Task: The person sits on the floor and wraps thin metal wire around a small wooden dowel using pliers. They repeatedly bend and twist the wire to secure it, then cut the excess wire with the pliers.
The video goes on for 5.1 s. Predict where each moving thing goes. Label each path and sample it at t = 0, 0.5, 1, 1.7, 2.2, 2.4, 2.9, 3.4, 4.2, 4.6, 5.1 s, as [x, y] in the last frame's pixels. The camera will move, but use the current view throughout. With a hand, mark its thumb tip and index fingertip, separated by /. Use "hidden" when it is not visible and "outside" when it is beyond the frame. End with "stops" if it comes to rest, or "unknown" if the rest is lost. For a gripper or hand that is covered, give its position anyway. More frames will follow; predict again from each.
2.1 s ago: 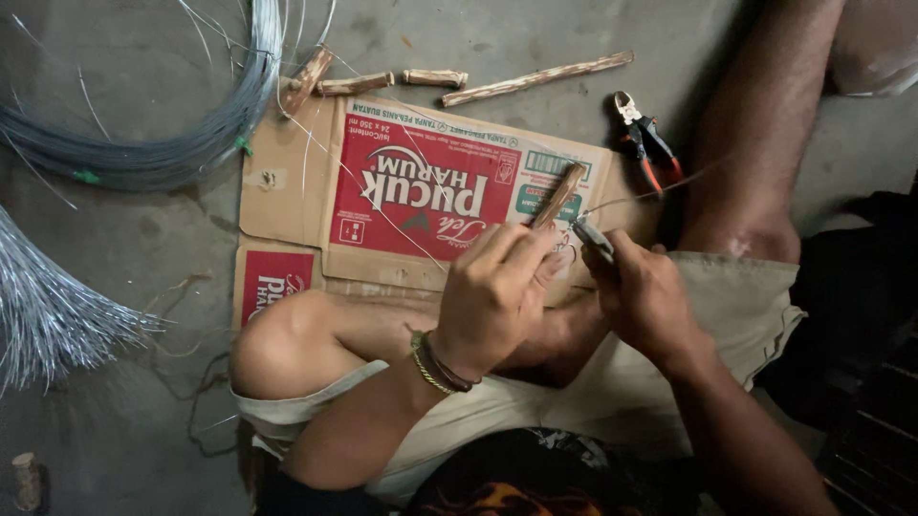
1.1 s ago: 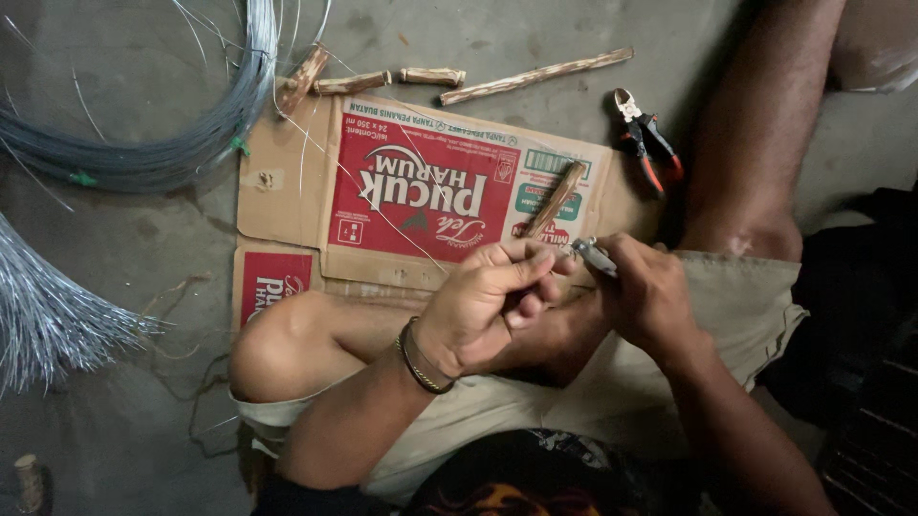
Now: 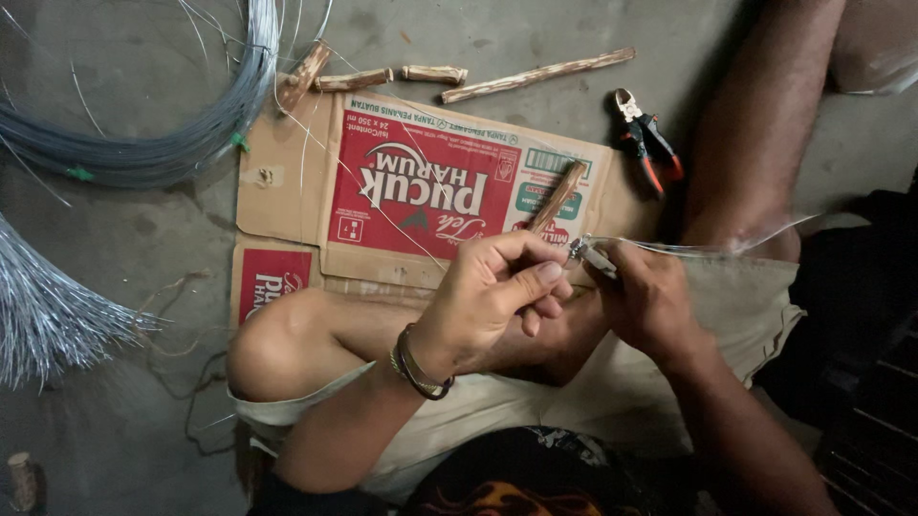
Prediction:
grey metal pliers: [597, 259] [604, 265] [601, 255] [604, 260] [605, 260] [611, 248] [606, 260] [606, 259] [596, 246] [600, 240] [596, 237]
thin piece of wire with hooked end: [585, 241] [589, 249] [590, 236] [593, 239] [594, 243] [596, 228] [596, 241] [593, 238] [580, 220] stops
left hand: [551, 268]/[564, 264] [551, 268]/[576, 269] [548, 257]/[564, 242] [548, 256]/[569, 273] [560, 259]/[586, 272] [555, 284]/[555, 247] [550, 257]/[566, 282] [562, 268]/[577, 293] [553, 253]/[567, 256] [553, 248]/[569, 249] [558, 246]/[568, 236]
right hand: [595, 267]/[593, 252] [596, 275]/[596, 257] [596, 258]/[603, 254] [596, 261]/[602, 253] [598, 267]/[598, 255] [601, 253]/[605, 246] [597, 264]/[601, 253] [594, 268]/[594, 255] [610, 258]/[607, 242] [598, 258]/[603, 244] [591, 253]/[604, 246]

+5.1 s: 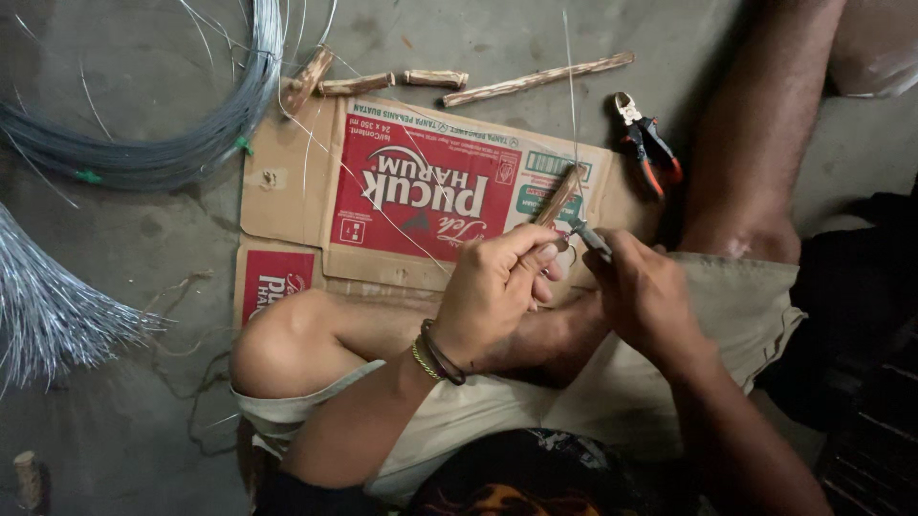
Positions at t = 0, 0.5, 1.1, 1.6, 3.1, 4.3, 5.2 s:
grey metal pliers: [592, 239] [600, 249] [614, 237] [613, 236] [611, 254] [607, 243] [606, 251]
thin piece of wire with hooked end: [578, 218] [584, 223] [599, 213] [598, 210] [598, 236] [585, 261] [592, 234]
left hand: [554, 246]/[565, 237] [554, 253]/[574, 263] [586, 282]/[566, 238] [576, 267]/[562, 223] [556, 270]/[573, 278] [559, 263]/[574, 275] [544, 254]/[559, 267]
right hand: [588, 255]/[600, 248] [598, 258]/[602, 249] [605, 249]/[614, 249] [604, 250]/[612, 243] [603, 263]/[603, 249] [603, 254]/[609, 251] [596, 262]/[605, 256]

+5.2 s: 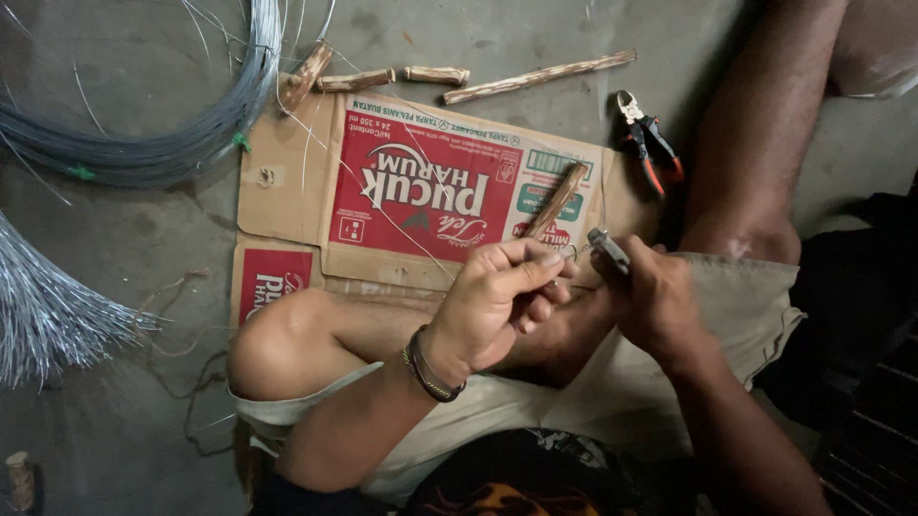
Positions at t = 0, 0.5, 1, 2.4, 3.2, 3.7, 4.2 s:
grey metal pliers: [610, 251] [613, 247] [609, 247] [565, 270] [691, 152] [709, 162] [701, 168]
thin piece of wire with hooked end: [597, 234] [599, 228] [594, 230] [569, 155] [628, 176] [628, 194] [631, 194]
left hand: [549, 255]/[564, 268] [547, 254]/[560, 267] [546, 255]/[557, 266] [504, 187]/[517, 198] [538, 233]/[525, 251] [510, 214]/[541, 237] [550, 239]/[562, 243]
right hand: [599, 262]/[608, 255] [596, 255]/[609, 249] [597, 253]/[614, 259] [556, 288]/[531, 272] [644, 170]/[649, 163] [654, 179]/[666, 171] [660, 183]/[663, 176]

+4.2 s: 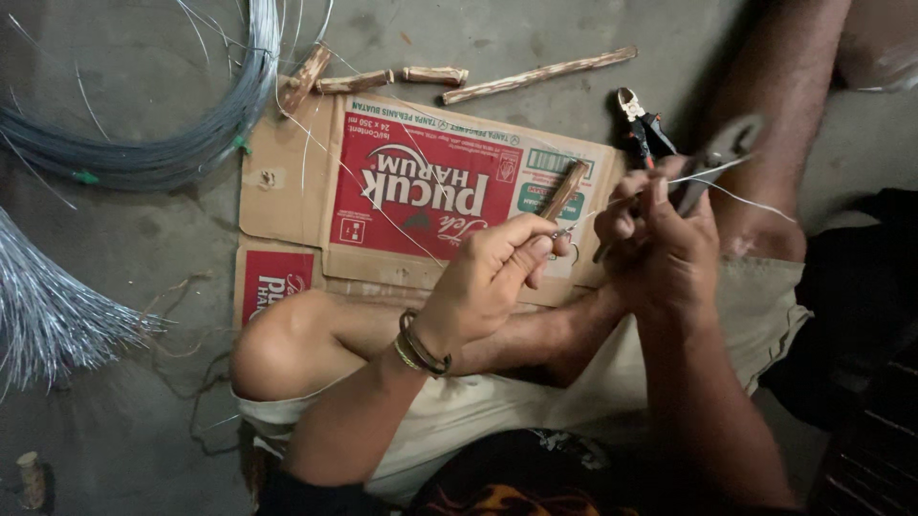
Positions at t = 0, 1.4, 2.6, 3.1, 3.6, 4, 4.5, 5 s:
grey metal pliers: [703, 169] [602, 269] [682, 411] [686, 416] [706, 368] [661, 342] [645, 334] [646, 335]
thin piece of wire with hooked end: [631, 196] [599, 240] [693, 383] [698, 391] [695, 359] [657, 331] [645, 318] [648, 325]
left hand: [549, 242]/[561, 246] [580, 288]/[569, 240] [676, 406]/[688, 399] [688, 412]/[694, 407] [654, 367]/[691, 342] [627, 343]/[649, 326] [615, 340]/[634, 316] [622, 340]/[639, 363]
right hand: [661, 184]/[664, 177] [587, 274]/[592, 238] [659, 424]/[662, 405] [656, 426]/[659, 409] [692, 384]/[698, 346] [643, 352]/[649, 315] [632, 336]/[642, 316] [635, 337]/[640, 314]

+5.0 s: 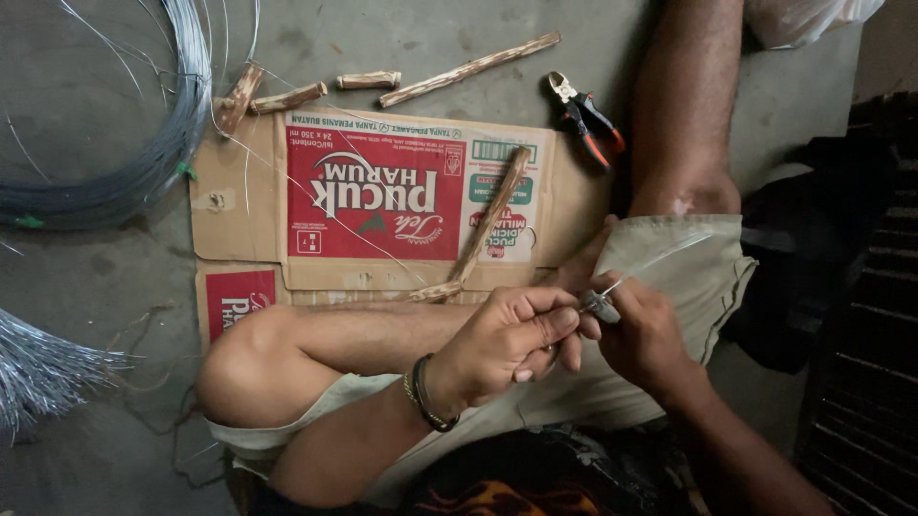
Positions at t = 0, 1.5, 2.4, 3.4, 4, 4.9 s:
grey metal pliers: [602, 307] [605, 302] [608, 274] [508, 243] stops
thin piece of wire with hooked end: [598, 295] [598, 288] [597, 257] [421, 196] [482, 243] [472, 229]
left hand: [570, 313]/[591, 333] [563, 306]/[584, 326] [549, 282]/[558, 301] [422, 193]/[406, 219] [471, 261]/[484, 198] [434, 185]/[441, 200]
right hand: [592, 310]/[592, 287] [595, 308]/[591, 290] [596, 283]/[597, 268] [526, 387]/[509, 352] [517, 253]/[497, 267] [497, 256]/[472, 252]

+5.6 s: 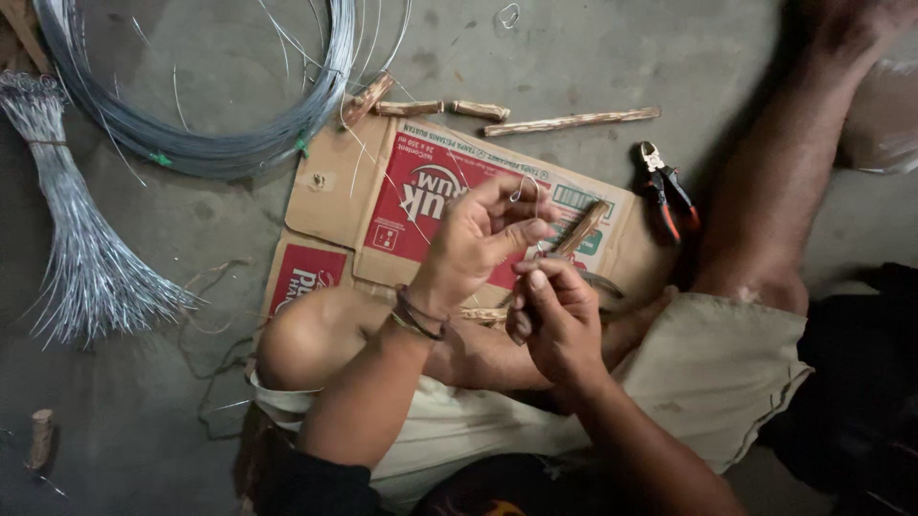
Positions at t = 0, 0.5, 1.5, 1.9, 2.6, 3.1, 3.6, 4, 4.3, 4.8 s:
thin piece of wire with hooked end: [528, 229] [536, 237] [537, 246] [521, 246] [578, 215] [584, 213] [551, 233] [575, 249] [597, 263] [815, 328]
short thick wooden dowel with wire: [366, 99] [366, 99] [366, 99] [366, 99] [408, 61] hidden hidden hidden hidden hidden
short wooden dowel with pale tip: [409, 107] [409, 107] [409, 107] [409, 107] [409, 107] [445, 118] [434, 208] [506, 362] [645, 459] [663, 317]
long crooked wooden stick with wire: [470, 314] [470, 314] [470, 314] [470, 314] [470, 314] [470, 314] [448, 355] [465, 353] [506, 296] [492, 255]
left hand: [539, 221]/[542, 191] [531, 221]/[543, 196] [542, 229]/[533, 224] [528, 204]/[527, 205] [414, 74]/[411, 42] [418, 115]/[436, 99] [397, 153]/[391, 118] [435, 191]/[425, 160] [485, 195]/[498, 149] [537, 128]/[553, 70]
right hand: [537, 279]/[522, 271] [536, 271]/[525, 261] [549, 260]/[538, 261] [541, 250]/[527, 252] [579, 273]/[564, 269] [597, 286]/[579, 273] [565, 270]/[557, 275] [530, 268]/[520, 269] [633, 242]/[620, 241] [735, 395]/[723, 393]

